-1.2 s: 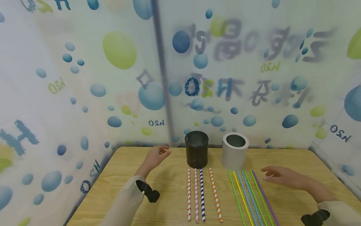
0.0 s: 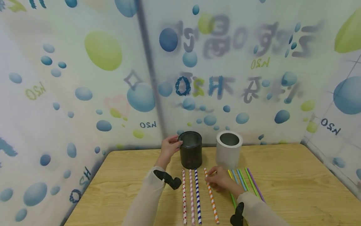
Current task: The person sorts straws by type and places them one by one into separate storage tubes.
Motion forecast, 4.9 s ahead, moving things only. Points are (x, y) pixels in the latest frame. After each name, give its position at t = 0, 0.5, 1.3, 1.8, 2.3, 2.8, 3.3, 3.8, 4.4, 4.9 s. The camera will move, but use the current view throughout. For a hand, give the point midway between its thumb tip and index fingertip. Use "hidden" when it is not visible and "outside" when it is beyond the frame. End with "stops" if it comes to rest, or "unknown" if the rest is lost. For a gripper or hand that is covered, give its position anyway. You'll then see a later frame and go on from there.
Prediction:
orange and white striped straw: (212, 195) (211, 195) (213, 196) (212, 183) (207, 157) (202, 130) (196, 118) (193, 130) (191, 136) (188, 138)
right hand: (204, 178) (203, 178) (204, 179) (202, 163) (198, 139) (196, 114) (193, 103) (188, 118) (186, 126) (184, 132)

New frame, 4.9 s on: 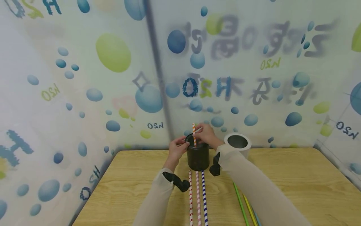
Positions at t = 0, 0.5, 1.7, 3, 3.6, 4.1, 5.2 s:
right hand: (191, 133) (190, 135) (192, 134) (201, 162) (202, 174) stops

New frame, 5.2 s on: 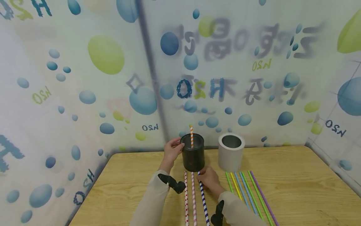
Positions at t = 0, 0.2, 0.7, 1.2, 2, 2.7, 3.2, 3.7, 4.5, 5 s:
blue and white striped straw: (204, 200) (203, 197) (205, 189) (204, 175) (204, 144) (196, 121) (199, 131) (197, 138) (195, 140) (194, 139)
right hand: (196, 176) (197, 174) (200, 163) (201, 151) (200, 121) (193, 101) (196, 112) (195, 124) (191, 131) (192, 131)

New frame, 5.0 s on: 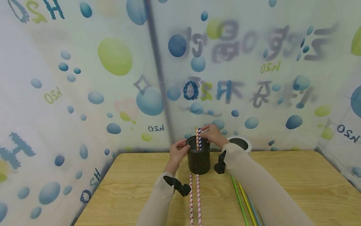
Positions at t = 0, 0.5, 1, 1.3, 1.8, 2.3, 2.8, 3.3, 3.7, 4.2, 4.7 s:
right hand: (197, 133) (198, 137) (199, 159) (199, 168) (197, 178) (196, 179) (194, 179) (194, 181) (195, 181) (197, 180) (197, 176)

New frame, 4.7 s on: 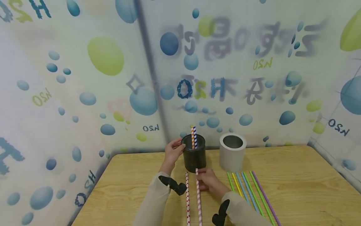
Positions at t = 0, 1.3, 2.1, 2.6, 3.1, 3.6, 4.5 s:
pink and white striped straw: (199, 198) (202, 179) (203, 141) (201, 127) (200, 126) (201, 135) (198, 139)
right hand: (193, 174) (194, 154) (197, 120) (198, 106) (198, 107) (198, 119) (195, 132)

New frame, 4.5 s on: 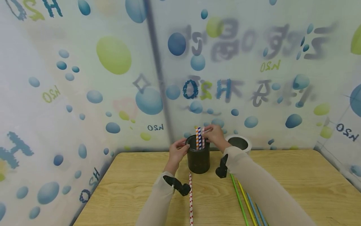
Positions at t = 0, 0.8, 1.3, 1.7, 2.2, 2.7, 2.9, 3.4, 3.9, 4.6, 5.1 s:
right hand: (200, 133) (200, 133) (200, 142) (199, 156) (197, 166) (190, 177) (189, 178) stops

